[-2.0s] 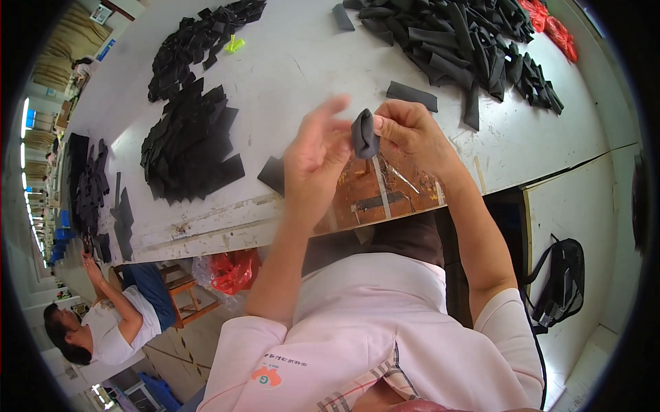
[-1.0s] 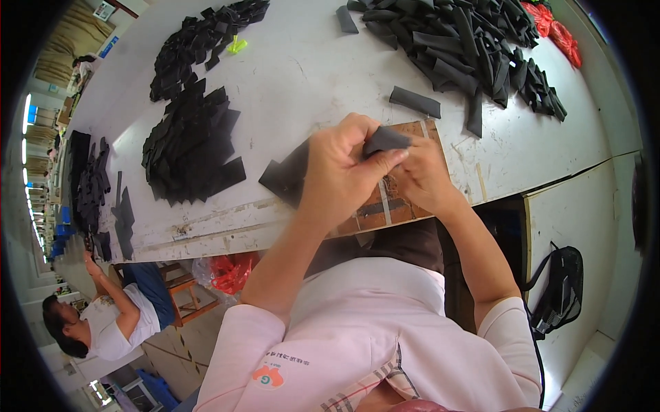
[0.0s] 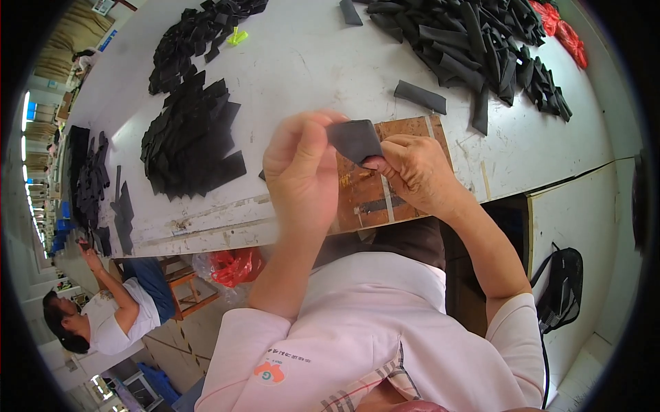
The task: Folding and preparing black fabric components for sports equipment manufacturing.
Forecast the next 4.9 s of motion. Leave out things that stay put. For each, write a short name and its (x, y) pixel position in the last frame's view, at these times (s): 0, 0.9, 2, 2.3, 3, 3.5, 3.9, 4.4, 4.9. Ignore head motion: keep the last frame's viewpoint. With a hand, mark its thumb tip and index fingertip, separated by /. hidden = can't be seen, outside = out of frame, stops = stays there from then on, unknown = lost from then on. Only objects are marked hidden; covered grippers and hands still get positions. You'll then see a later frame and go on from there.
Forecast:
black fabric sleeve: hidden (315, 140) (368, 245) (372, 186) (360, 200) (368, 248) (366, 232) (357, 189) (353, 188)
left hand: (312, 130)/(324, 124) (301, 145)/(293, 145) (347, 223)/(351, 216) (351, 203)/(350, 201) (343, 201)/(344, 186) (346, 262)/(355, 222) (342, 241)/(358, 194) (341, 204)/(327, 177) (353, 207)/(340, 173)
right hand: (369, 182)/(390, 171) (355, 206)/(364, 204) (359, 235)/(371, 225) (355, 225)/(365, 198) (365, 202)/(365, 208) (373, 245)/(372, 240) (372, 224)/(374, 231) (362, 204)/(373, 203) (370, 204)/(371, 206)

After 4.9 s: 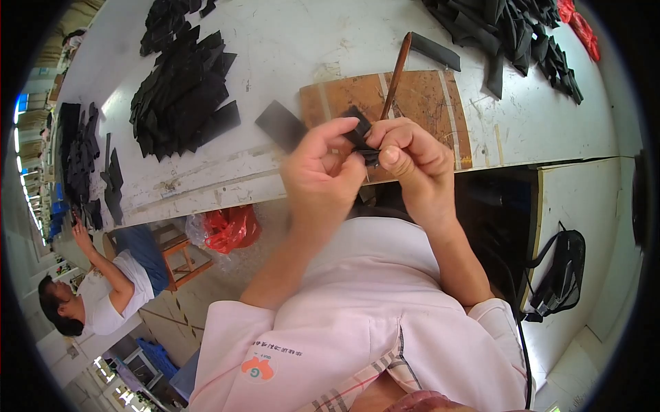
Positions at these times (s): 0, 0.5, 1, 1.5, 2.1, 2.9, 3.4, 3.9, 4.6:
black fabric sleeve: (360, 135) (363, 143) (387, 115) (380, 51) (387, 65) (379, 57) (406, 79) (374, 62) hidden
left hand: (360, 156)/(346, 117) (343, 155)/(345, 126) (376, 125)/(369, 102) (347, 31)/outside (365, 76)/(371, 66) (358, 63)/(363, 54) (410, 93)/(403, 74) (320, 33)/(337, 18) (264, 110)/(249, 104)
right hand: (383, 148)/(383, 152) (376, 133)/(377, 140) (401, 121)/(410, 127) (417, 14)/(404, 42) (400, 57)/(394, 79) (392, 94)/(424, 82) (394, 106)/(395, 107) (394, 95)/(409, 94) outside/(453, 8)

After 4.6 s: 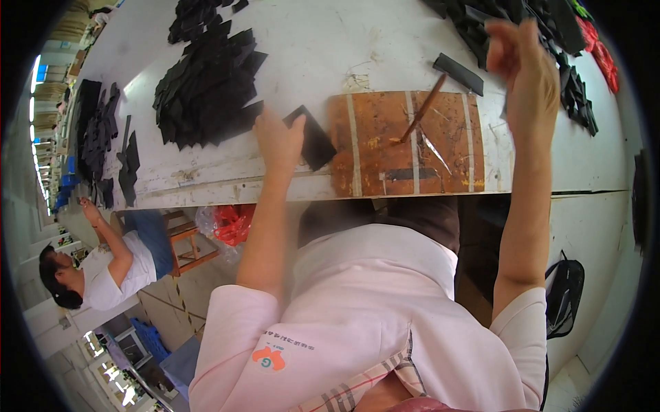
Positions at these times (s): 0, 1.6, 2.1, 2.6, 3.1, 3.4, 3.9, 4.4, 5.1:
black fabric sleeve: (312, 139) (376, 149) (403, 134) (428, 162) (444, 125) (412, 84) (403, 105) (427, 105) (414, 94)
left hand: (291, 114)/(277, 106) (388, 173)/(390, 168) (389, 153)/(388, 131) (416, 213)/(441, 167) (421, 112)/(416, 90) (388, 79)/(417, 56) (376, 112)/(381, 98) (403, 105)/(398, 83) (425, 100)/(428, 86)
right hand: (525, 34)/(485, 44) (398, 185)/(404, 169) (421, 160)/(423, 170) (452, 170)/(449, 171) (463, 101)/(460, 125) (437, 72)/(436, 97) (418, 101)/(416, 125) (428, 98)/(420, 115) (415, 127)/(429, 124)

